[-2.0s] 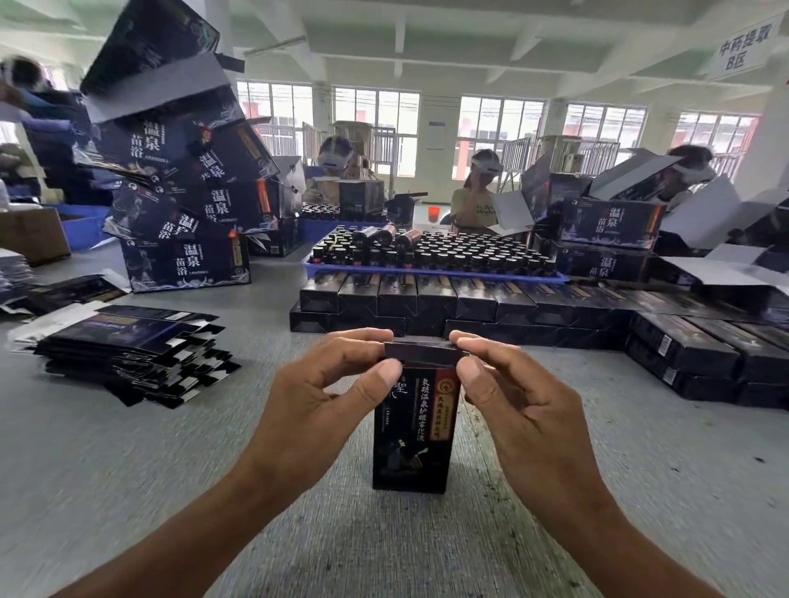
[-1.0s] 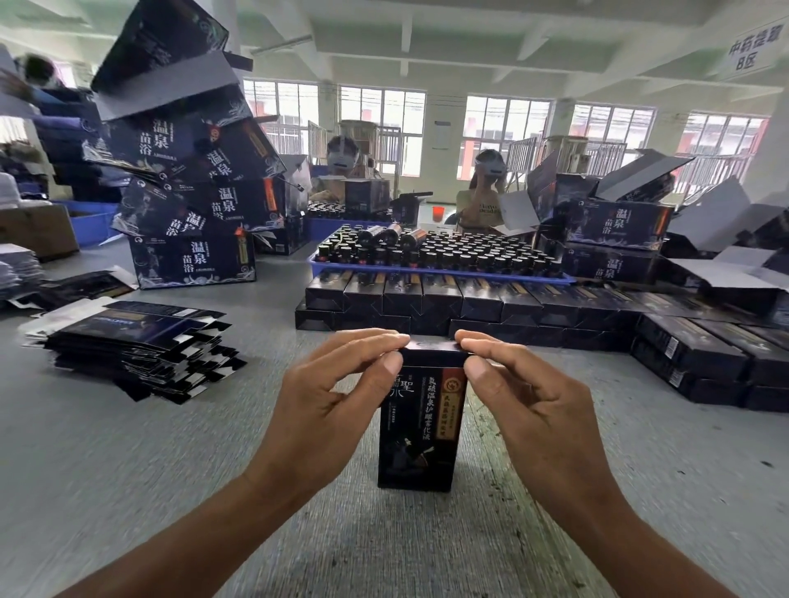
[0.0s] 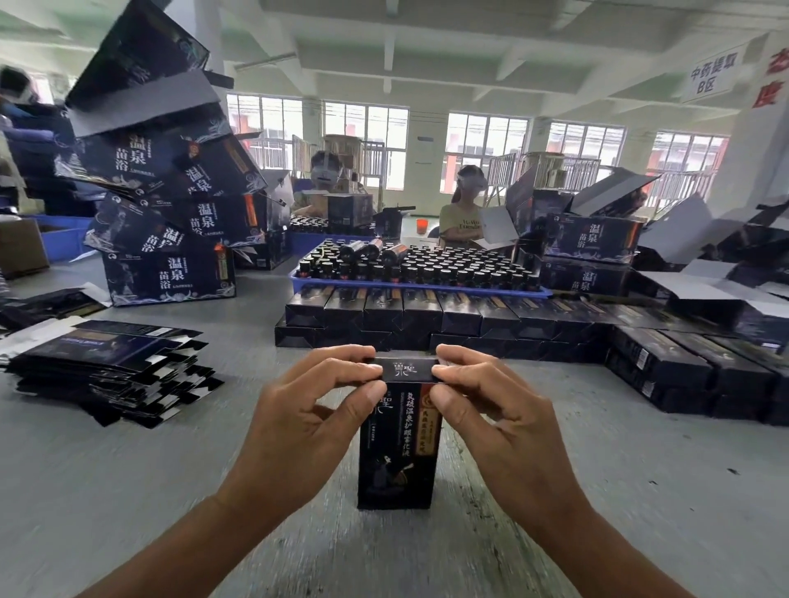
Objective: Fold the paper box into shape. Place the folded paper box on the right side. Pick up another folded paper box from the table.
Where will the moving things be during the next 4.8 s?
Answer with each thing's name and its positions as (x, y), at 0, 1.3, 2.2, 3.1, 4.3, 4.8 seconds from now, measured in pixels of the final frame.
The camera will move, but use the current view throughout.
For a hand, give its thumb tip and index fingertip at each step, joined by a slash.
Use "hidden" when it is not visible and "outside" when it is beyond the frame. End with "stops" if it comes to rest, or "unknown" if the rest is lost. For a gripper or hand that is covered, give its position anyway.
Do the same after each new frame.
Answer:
dark printed paper box: (399, 434) (460, 361) (602, 367) hidden hidden hidden
left hand: (373, 387)/(378, 371) (384, 418)/(353, 347) (390, 487)/(413, 446) unknown
right hand: (444, 392)/(430, 374) (446, 417)/(462, 368) (607, 382)/(626, 374) unknown

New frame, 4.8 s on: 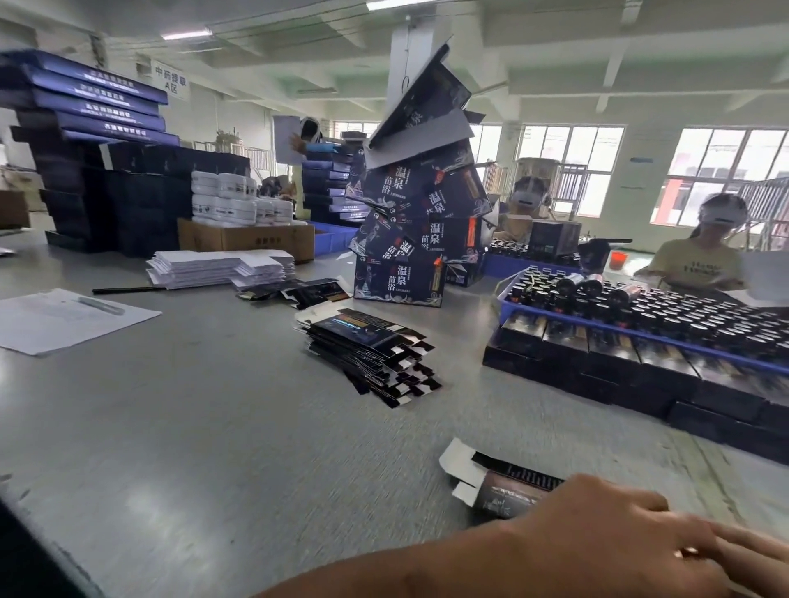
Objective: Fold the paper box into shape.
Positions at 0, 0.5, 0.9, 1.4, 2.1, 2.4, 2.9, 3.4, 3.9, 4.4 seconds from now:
dark printed paper box: hidden hidden (604, 487) (628, 513) (650, 504) (662, 498) (662, 497) (666, 498) (650, 484) (665, 493)

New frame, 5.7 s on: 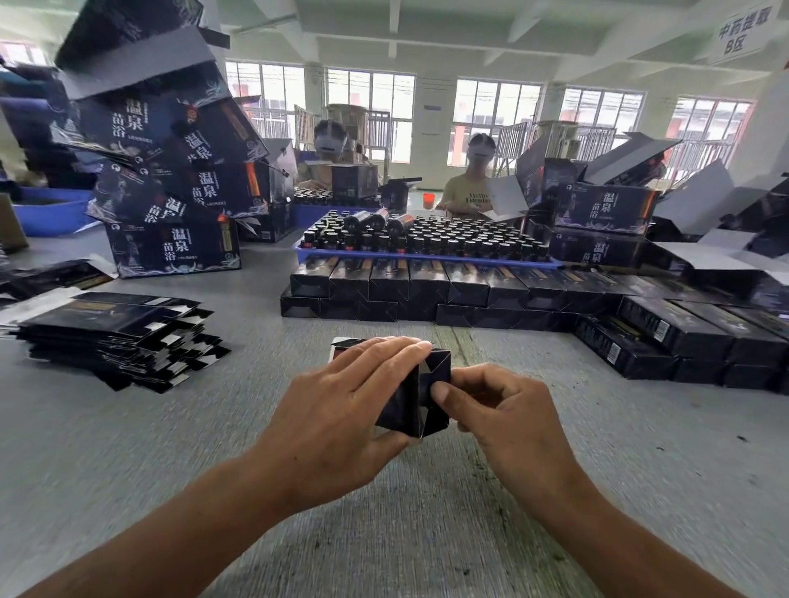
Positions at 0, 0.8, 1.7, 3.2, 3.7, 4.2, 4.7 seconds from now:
dark printed paper box: (398, 386) (402, 389) (406, 381) (414, 393) (416, 390) (414, 396) (415, 398)
left hand: (413, 436)/(417, 340) (418, 444)/(424, 345) (426, 442)/(416, 328) (414, 387)/(386, 333) (385, 358)/(398, 312) (386, 361)/(400, 333) (388, 360)/(404, 334)
right hand: (433, 389)/(436, 384) (431, 392)/(439, 389) (452, 374)/(439, 371) (443, 394)/(449, 348) (444, 386)/(458, 317) (465, 357)/(444, 318) (465, 363)/(463, 327)

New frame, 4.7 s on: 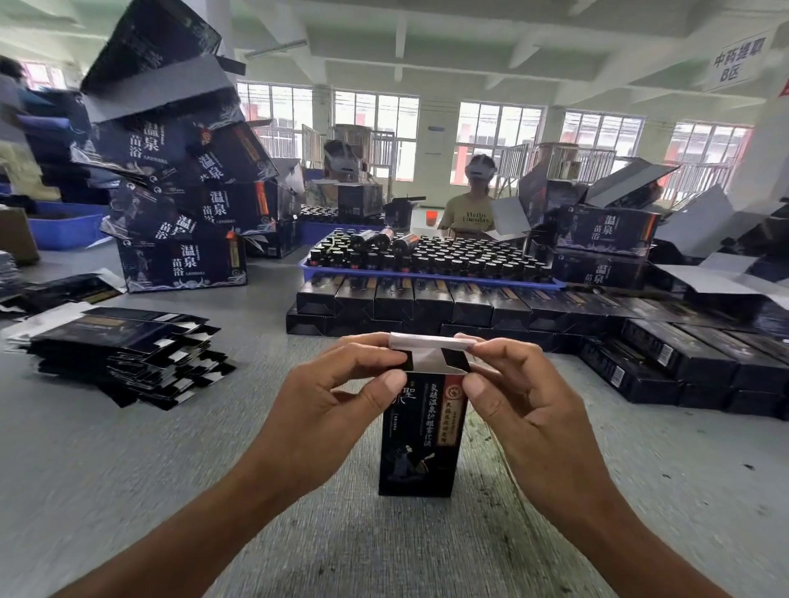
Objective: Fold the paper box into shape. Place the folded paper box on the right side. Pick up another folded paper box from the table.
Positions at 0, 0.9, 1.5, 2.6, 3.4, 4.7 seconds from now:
dark printed paper box: (422, 422) (424, 426) (424, 425) (407, 389) (607, 326) hidden
left hand: (396, 383)/(412, 358) (397, 368)/(396, 344) (391, 380)/(407, 359) (384, 394)/(371, 329) (423, 458)/(432, 407) unknown
right hand: (472, 387)/(470, 352) (482, 376)/(466, 351) (472, 385)/(459, 368) (409, 453)/(433, 351) (602, 351)/(625, 338) unknown

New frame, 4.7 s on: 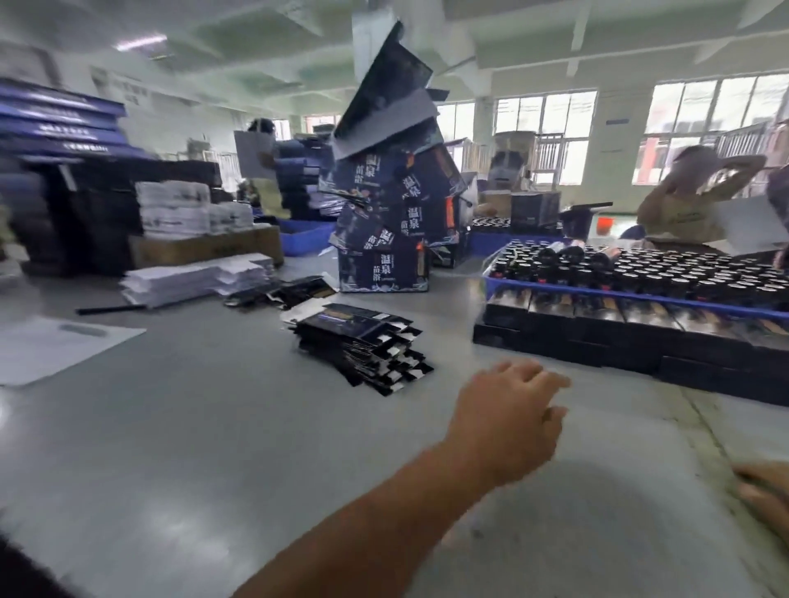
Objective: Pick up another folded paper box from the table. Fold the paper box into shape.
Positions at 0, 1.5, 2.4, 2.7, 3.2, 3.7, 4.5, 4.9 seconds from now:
dark printed paper box: (349, 322) (547, 462) (560, 428) (575, 430) (593, 433) (593, 425) stops

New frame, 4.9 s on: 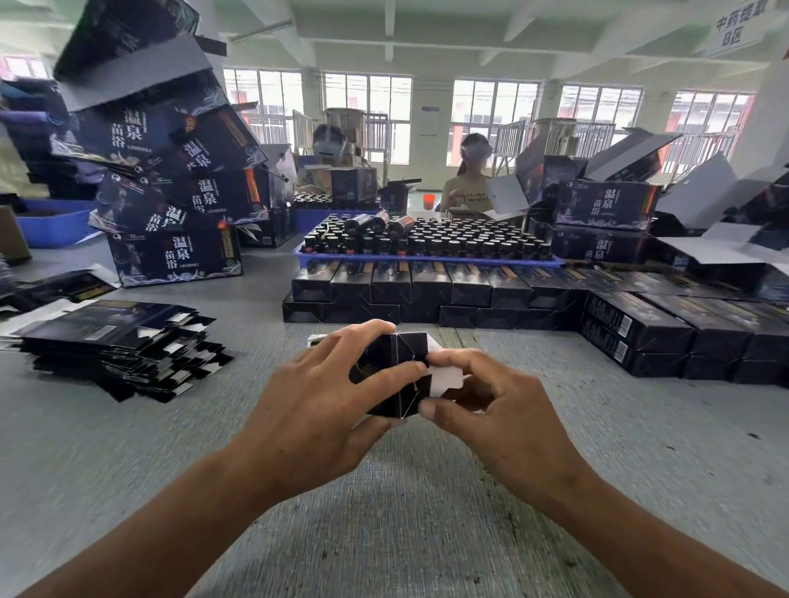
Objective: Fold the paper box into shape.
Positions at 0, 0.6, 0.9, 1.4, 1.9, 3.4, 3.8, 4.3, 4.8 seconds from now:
dark printed paper box: (386, 374) (386, 371) (397, 382) (399, 383) (403, 385) (409, 350) (415, 387) stops
left hand: (394, 417)/(410, 361) (397, 419)/(410, 353) (418, 424)/(404, 319) (418, 427)/(410, 332) (427, 430)/(413, 329) (380, 347)/(368, 303) (408, 389)/(393, 346) (398, 375)/(385, 328) (393, 374)/(396, 323)
right hand: (420, 404)/(425, 358) (445, 372)/(429, 344) (431, 383)/(430, 361) (432, 381)/(430, 370) (432, 383)/(436, 373) (440, 422)/(438, 377) (438, 387)/(446, 341) (441, 390)/(447, 347) (439, 380)/(455, 317)

